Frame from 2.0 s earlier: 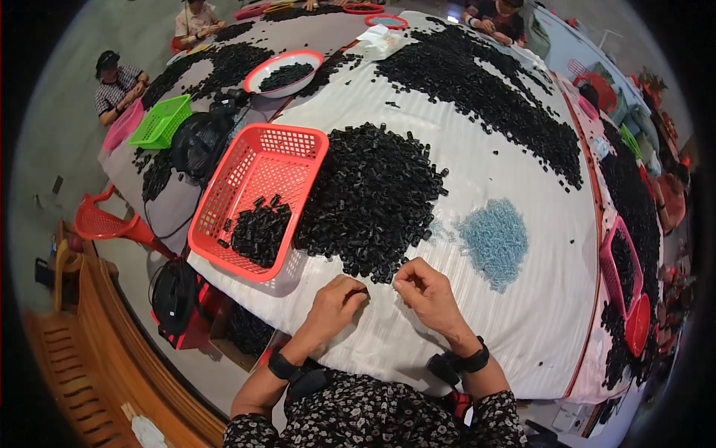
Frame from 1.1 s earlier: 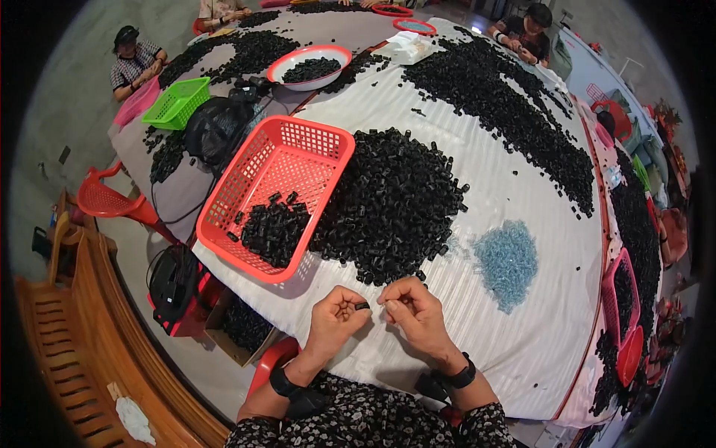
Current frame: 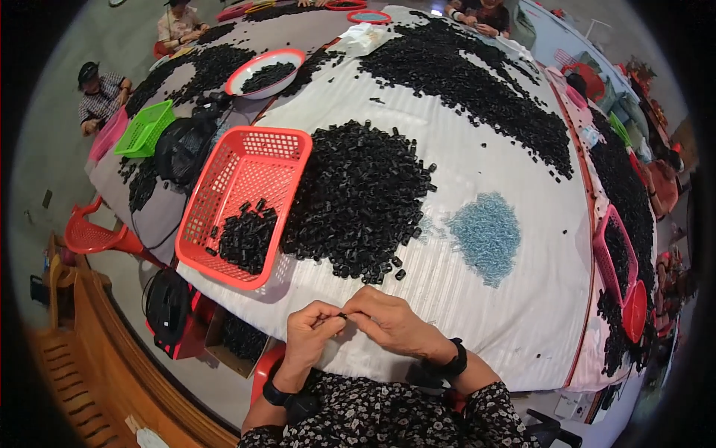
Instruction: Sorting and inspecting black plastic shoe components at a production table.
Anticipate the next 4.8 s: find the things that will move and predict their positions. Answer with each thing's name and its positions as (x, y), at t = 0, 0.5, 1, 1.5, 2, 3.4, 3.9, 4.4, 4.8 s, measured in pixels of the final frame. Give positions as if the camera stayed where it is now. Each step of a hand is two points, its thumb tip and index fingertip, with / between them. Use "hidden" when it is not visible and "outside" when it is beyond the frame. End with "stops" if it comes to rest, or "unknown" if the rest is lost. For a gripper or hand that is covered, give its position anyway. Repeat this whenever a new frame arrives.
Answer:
small black plastic shell: (342, 317) (348, 323) (351, 324) (349, 326) (349, 326) (350, 321) (351, 321) (356, 325) (351, 317)
left hand: (342, 319)/(342, 312) (349, 328)/(348, 323) (345, 322)/(349, 324) (343, 324)/(347, 329) (343, 323)/(348, 324) (347, 320)/(350, 322) (350, 326)/(351, 323) (354, 324)/(354, 325) (347, 316)/(349, 318)
right hand: (355, 316)/(348, 311) (355, 321)/(357, 320) (356, 321)/(358, 319) (354, 325)/(357, 322) (351, 320)/(357, 318) (358, 321)/(363, 318) (356, 324)/(366, 324) (419, 262)/(423, 257) (427, 245)/(434, 243)

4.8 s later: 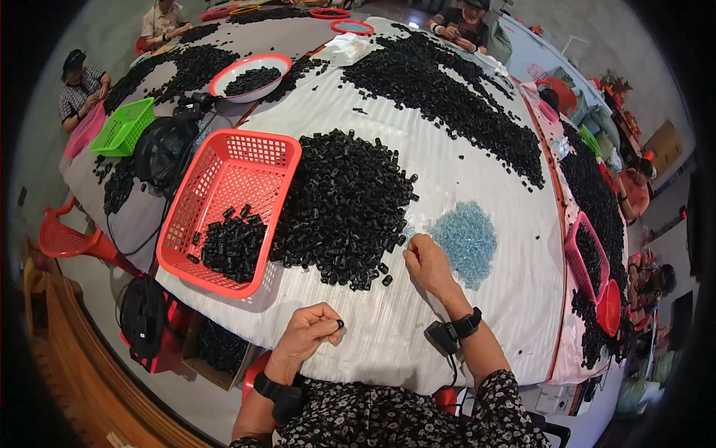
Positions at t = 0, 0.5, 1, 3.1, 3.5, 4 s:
right hand: (408, 252)/(415, 249) (409, 270)/(406, 268) (373, 310)/(367, 310) (354, 316)/(348, 311) (354, 324)/(350, 316) (347, 336)/(345, 324)

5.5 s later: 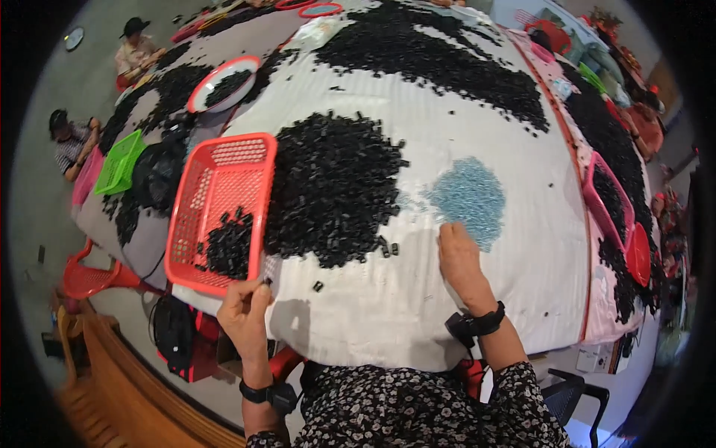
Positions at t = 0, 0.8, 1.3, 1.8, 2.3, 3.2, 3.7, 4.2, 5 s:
small black plastic shell: (318, 287) (319, 282) (333, 296) (342, 308) (345, 312) (363, 323) (360, 323) (361, 317) hidden
left hand: (260, 287)/(260, 286) (321, 290)/(317, 281) (328, 298)/(337, 292) (338, 312)/(341, 304) (341, 315)/(345, 308) (356, 324)/(360, 320) (353, 324)/(359, 321) (354, 321)/(358, 314) (354, 326)/(357, 321)
right hand: (442, 241)/(444, 237) (429, 241)/(432, 242) (393, 277)/(393, 271) (349, 304)/(348, 300) (354, 312)/(352, 309) (365, 323)/(366, 321) (363, 322)/(365, 317) (362, 312)/(368, 315) (358, 318)/(369, 325)

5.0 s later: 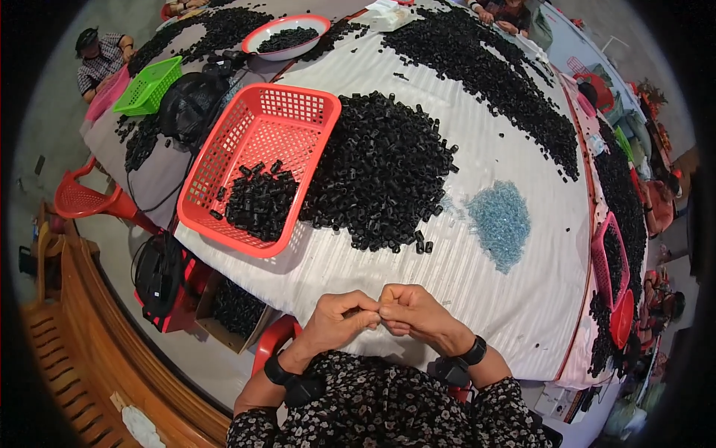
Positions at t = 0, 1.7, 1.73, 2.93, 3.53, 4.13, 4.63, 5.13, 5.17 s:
small black plastic shell: hidden hidden hidden hidden (405, 294) (383, 297) stops
left hand: (376, 315)/(379, 310) (369, 299)/(375, 300) (368, 299)/(375, 300) (368, 299)/(373, 292) (372, 304)/(376, 296) (374, 303)/(375, 298) (369, 296)/(364, 298) (372, 297)/(373, 293) (372, 297)/(374, 294)
right hand: (383, 307)/(390, 316) (395, 258)/(407, 250) (393, 258)/(405, 250) (399, 287)/(390, 280) (412, 289)/(402, 287) (388, 302)/(385, 292) (374, 310)/(373, 299) (391, 296)/(385, 290) (393, 295)/(386, 290)

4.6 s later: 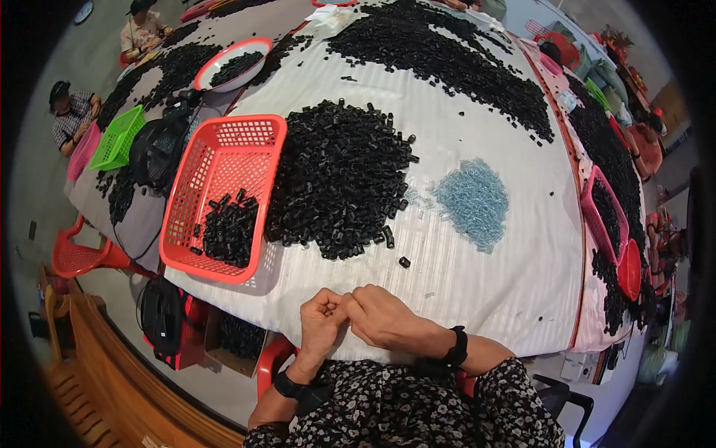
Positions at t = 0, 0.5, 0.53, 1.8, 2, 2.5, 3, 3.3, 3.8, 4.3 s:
small black plastic shell: (357, 302) (357, 299) (356, 298) hidden hidden (364, 297) (231, 252) hidden hidden hidden
left hand: (350, 302)/(346, 304) (353, 302)/(354, 299) (353, 302)/(355, 298) (359, 303)/(353, 307) (360, 301)/(355, 307) (355, 295)/(355, 291) (234, 252)/(230, 247) (238, 237)/(214, 223) (251, 231)/(249, 226) (248, 235)/(247, 229)
right hand: (356, 315)/(352, 305) (368, 298)/(362, 294) (369, 297)/(363, 294) (358, 317)/(353, 297) (359, 313)/(357, 301) (374, 310)/(370, 290) (430, 300)/(431, 296) (422, 262)/(422, 258) (408, 252)/(412, 251) (412, 250)/(416, 248)

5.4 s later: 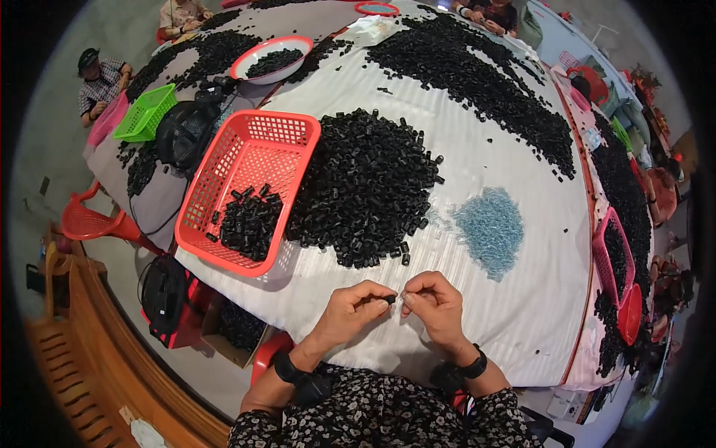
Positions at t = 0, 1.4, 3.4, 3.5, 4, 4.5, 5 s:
small black plastic shell: (390, 299) (384, 317) (337, 301) (334, 300) (349, 297) (367, 303) (370, 307)
small black plastic shell: hidden hidden (358, 299) (358, 299) (365, 299) (373, 298) (374, 306)
left hand: (385, 304)/(393, 295) (381, 321)/(383, 313) (338, 302)/(344, 305) (334, 300)/(340, 303) (344, 295)/(348, 297) (365, 308)/(367, 302) (371, 312)/(370, 306)
right hand: (408, 296)/(409, 288) (391, 316)/(393, 314) (400, 283)/(397, 276) (394, 288)/(390, 281) (379, 306)/(375, 300) (379, 299)/(374, 290) (381, 310)/(374, 299)

